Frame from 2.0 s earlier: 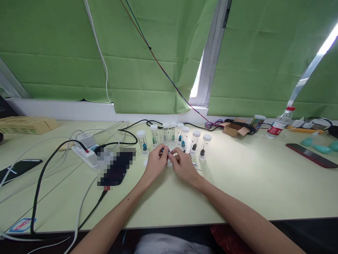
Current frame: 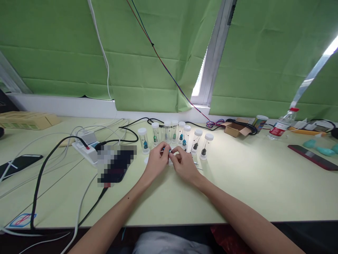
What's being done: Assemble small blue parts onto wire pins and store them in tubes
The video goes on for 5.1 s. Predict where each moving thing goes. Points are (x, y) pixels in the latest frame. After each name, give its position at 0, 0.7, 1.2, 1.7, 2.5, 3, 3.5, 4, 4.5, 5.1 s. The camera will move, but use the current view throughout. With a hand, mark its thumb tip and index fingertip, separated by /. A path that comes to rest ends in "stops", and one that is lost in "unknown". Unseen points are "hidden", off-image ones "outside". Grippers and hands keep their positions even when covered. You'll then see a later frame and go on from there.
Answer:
right hand: (170, 155)/(171, 157) (172, 153)/(173, 161) (172, 153)/(172, 160) (171, 153)/(172, 160) (170, 155)/(171, 156) (171, 155)/(171, 156) (171, 155)/(171, 159) (171, 155)/(171, 159) (175, 149)/(175, 154) (180, 148)/(177, 148)

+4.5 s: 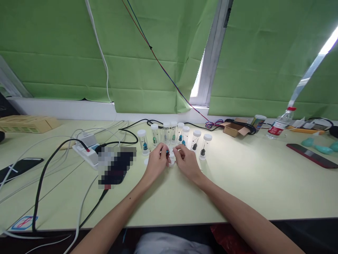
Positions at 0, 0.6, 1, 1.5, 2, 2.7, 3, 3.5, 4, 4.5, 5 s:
left hand: (168, 146)/(169, 153) (172, 149)/(172, 154) (172, 152)/(175, 151) (173, 151)/(171, 151) (173, 152)/(172, 152) (173, 152)/(173, 151) (173, 153)/(174, 149) (173, 153)/(173, 145) (173, 152)/(174, 143) (173, 152)/(173, 145) (172, 151)/(172, 149)
right hand: (175, 150)/(174, 154) (179, 149)/(176, 149) (177, 154)/(172, 150) (169, 163)/(169, 157) (170, 163)/(169, 157) (168, 164)/(168, 159) (169, 165)/(167, 160) (170, 165)/(167, 162) (172, 163)/(170, 163) stops

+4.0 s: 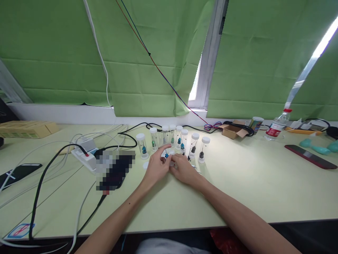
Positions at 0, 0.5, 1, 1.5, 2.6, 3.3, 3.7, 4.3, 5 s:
blue part on a wire pin: (166, 156) (166, 155) (166, 154) (166, 155) (172, 162) (172, 161) (179, 158) (177, 161) (180, 147)
left hand: (172, 156)/(172, 146) (172, 156)/(172, 148) (171, 155)/(171, 152) (172, 155)/(173, 155) (174, 163)/(181, 164) (178, 161)/(182, 160) (165, 150)/(164, 150) (165, 151)/(160, 147) (163, 153)/(165, 150)
right hand: (171, 166)/(169, 166) (171, 165)/(169, 164) (170, 166)/(169, 165) (174, 155)/(171, 158) (176, 150)/(175, 154) (182, 144)/(183, 154) (185, 144)/(185, 154) (180, 147)/(182, 157) (195, 142)/(192, 150)

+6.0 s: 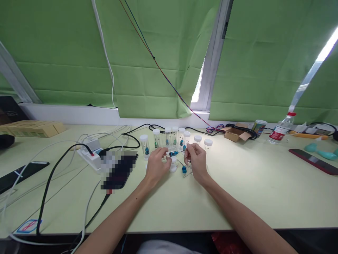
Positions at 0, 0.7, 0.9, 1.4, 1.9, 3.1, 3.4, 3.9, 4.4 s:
blue part on a wire pin: (174, 153) (169, 155) (168, 155) (167, 156) (166, 155) (165, 158) stops
right hand: (187, 144)/(189, 153) (181, 149)/(184, 155) (180, 150)/(183, 155) (179, 150)/(183, 156) (184, 145)/(179, 148) (179, 150)/(175, 151) (179, 151)/(175, 152) (178, 153)/(176, 153) (178, 156)/(177, 154)

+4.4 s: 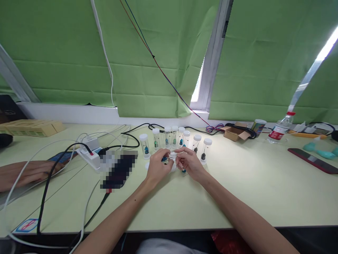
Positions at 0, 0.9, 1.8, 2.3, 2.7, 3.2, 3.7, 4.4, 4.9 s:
blue part on a wire pin: (164, 159) (160, 154) (160, 168) stops
clear plastic tube: (167, 157) (162, 149) (159, 157) stops
left hand: (168, 160)/(171, 157) (167, 149)/(163, 149) (163, 145)/(159, 149) (163, 146)/(159, 148) (164, 146)/(159, 149) (164, 147)/(160, 150) stops
right hand: (178, 155)/(177, 153) (182, 147)/(181, 150) (165, 173)/(161, 172) (161, 180)/(155, 177) (169, 170)/(164, 167) (181, 162)/(178, 159) (182, 163)/(181, 163) stops

